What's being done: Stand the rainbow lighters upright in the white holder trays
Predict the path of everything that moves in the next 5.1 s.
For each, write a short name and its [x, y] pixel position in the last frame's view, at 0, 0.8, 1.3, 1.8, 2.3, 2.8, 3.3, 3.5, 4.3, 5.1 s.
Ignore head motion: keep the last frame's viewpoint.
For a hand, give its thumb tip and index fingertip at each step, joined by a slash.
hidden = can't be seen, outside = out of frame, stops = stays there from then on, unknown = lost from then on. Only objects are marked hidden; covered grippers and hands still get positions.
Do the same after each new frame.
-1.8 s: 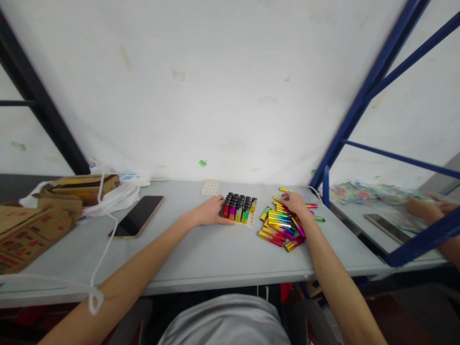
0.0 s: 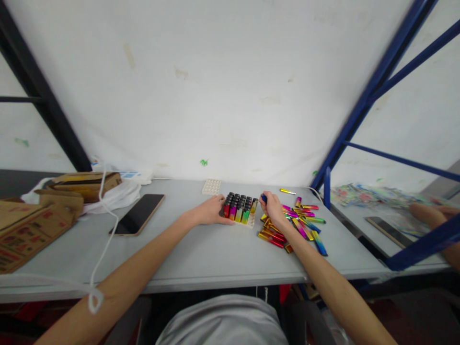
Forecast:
blue and gold lighter: [264, 199] [260, 202] [254, 207] [253, 209] [254, 208] [254, 208] [254, 208] [254, 208] [254, 208] [247, 201]
red and gold lighter: [271, 240] [271, 240] [271, 240] [271, 240] [271, 240] [271, 240] [271, 240] [270, 239] [266, 210] [260, 198]
left hand: [233, 224]/[227, 210] [234, 224]/[228, 211] [234, 224]/[229, 210] [234, 224]/[228, 211] [234, 224]/[228, 211] [234, 224]/[227, 211] [234, 224]/[227, 213] [233, 225]/[227, 213] [233, 224]/[228, 210] [228, 217]/[219, 207]
right hand: [261, 189]/[263, 203] [258, 191]/[259, 194] [252, 199]/[254, 201] [255, 197]/[255, 200] [270, 199]/[271, 201] [277, 186]/[274, 191] [282, 240]/[281, 240] [277, 245]/[276, 241] [268, 198]/[270, 207] [259, 182]/[261, 201]

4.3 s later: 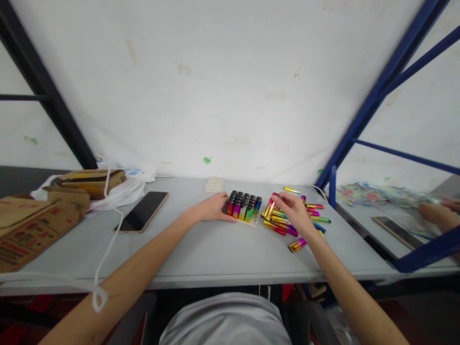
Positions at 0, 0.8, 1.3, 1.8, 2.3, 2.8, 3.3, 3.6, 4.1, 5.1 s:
white tray filled with lighters: [243, 210] [237, 203] stops
blue and gold lighter: [257, 206] [250, 199] [250, 200] [250, 200] hidden hidden hidden hidden hidden hidden
red and gold lighter: [270, 209] [264, 196] [262, 197] [257, 199] [252, 201] stops
red and gold lighter: [275, 228] [275, 228] [275, 228] [275, 228] [275, 228] [275, 228] [275, 228] [275, 228] [275, 227] [263, 195]
left hand: [236, 222]/[231, 208] [231, 216]/[222, 205] stops
right hand: [271, 197]/[273, 206] [262, 180]/[264, 200] [261, 186]/[264, 201] unknown

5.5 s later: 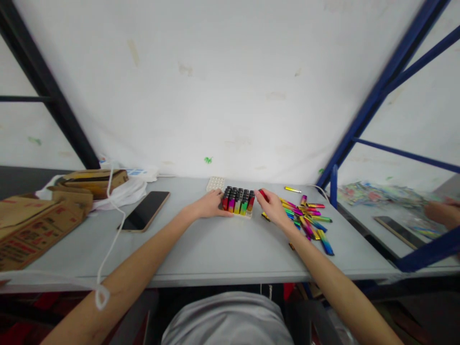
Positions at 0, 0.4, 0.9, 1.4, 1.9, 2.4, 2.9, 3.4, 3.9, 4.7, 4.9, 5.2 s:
red and gold lighter: [262, 195] [263, 200] [264, 195] [253, 206] stops
purple and gold lighter: [296, 245] [296, 245] [296, 245] [296, 245] [296, 245] [296, 245] [296, 245] [300, 242] [289, 216] [264, 200] stops
right hand: [255, 192]/[261, 203] [255, 198]/[261, 208] [258, 194]/[257, 195] [252, 200]/[250, 202] [252, 202]/[250, 202] [251, 204]/[249, 203] [276, 190]/[274, 191] [304, 244]/[296, 240] [286, 212]/[283, 211] [265, 185]/[264, 204] [264, 188]/[265, 205] [263, 191]/[265, 205]

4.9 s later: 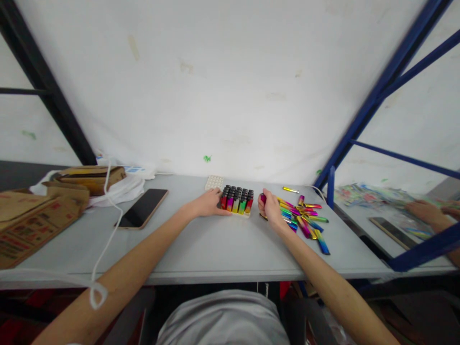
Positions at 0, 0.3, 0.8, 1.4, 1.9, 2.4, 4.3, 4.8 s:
white tray filled with lighters: [236, 201] [236, 201] [236, 201] [236, 201] [236, 201] [236, 202] [247, 186] [247, 186]
mostly empty white holder tray: [214, 182] [214, 182] [214, 182] [214, 182] [214, 182] [214, 182] [217, 202] [247, 211]
purple and gold lighter: [263, 198] [263, 199] [258, 202] [251, 205] [248, 206] [248, 206] [257, 188] [257, 188]
left hand: [231, 215]/[224, 205] [231, 215]/[223, 204] [231, 215]/[223, 206] [231, 214]/[223, 204] [231, 215]/[223, 206] [231, 215]/[223, 205] [223, 222]/[213, 216] [235, 223]/[236, 216]

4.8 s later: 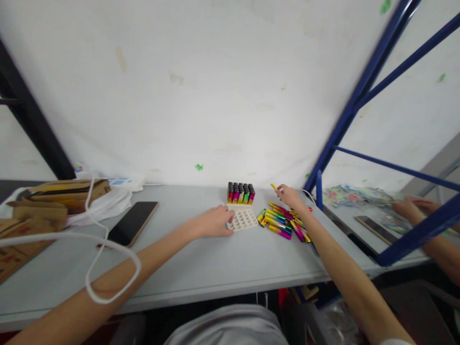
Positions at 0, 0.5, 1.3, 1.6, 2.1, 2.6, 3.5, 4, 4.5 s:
yellow gold lighter: [277, 190] [258, 188] [244, 205] [244, 207] [241, 209] [233, 210] [227, 207] stops
left hand: [231, 232]/[230, 224] [233, 233]/[231, 213] [236, 234]/[232, 215] [236, 234]/[232, 215] [235, 232]/[231, 216] [234, 232]/[229, 218] [230, 229]/[224, 217] stops
right hand: [277, 191]/[277, 191] [260, 179]/[256, 185] [239, 199]/[247, 212] [239, 202]/[246, 213] [236, 201]/[243, 210] [232, 207]/[236, 211] [274, 194]/[273, 194] [280, 207]/[278, 205] [276, 207]/[275, 205]

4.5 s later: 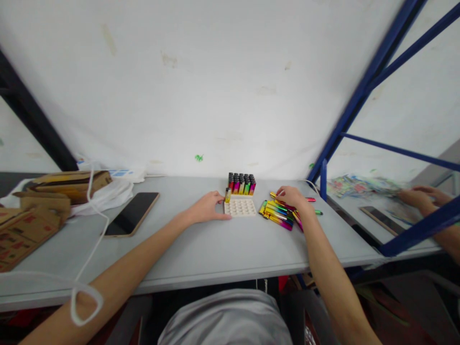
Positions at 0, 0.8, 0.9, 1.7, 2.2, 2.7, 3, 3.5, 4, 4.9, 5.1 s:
red and gold lighter: [277, 196] [277, 188] [275, 186] [250, 193] [249, 194] [251, 195] [248, 195] [231, 198] stops
magenta and gold lighter: hidden [277, 197] [277, 197] [277, 197] [277, 197] [277, 197] [277, 197] [277, 197] [277, 197] [276, 183] [268, 180]
right hand: [277, 198]/[277, 196] [276, 190]/[277, 190] [275, 184]/[274, 186] [247, 183]/[243, 191] [245, 183]/[251, 199] [248, 184]/[251, 198] [245, 183]/[241, 193] [234, 194]/[232, 194] [227, 199]/[232, 201] [273, 187]/[275, 188] [264, 179]/[266, 178]

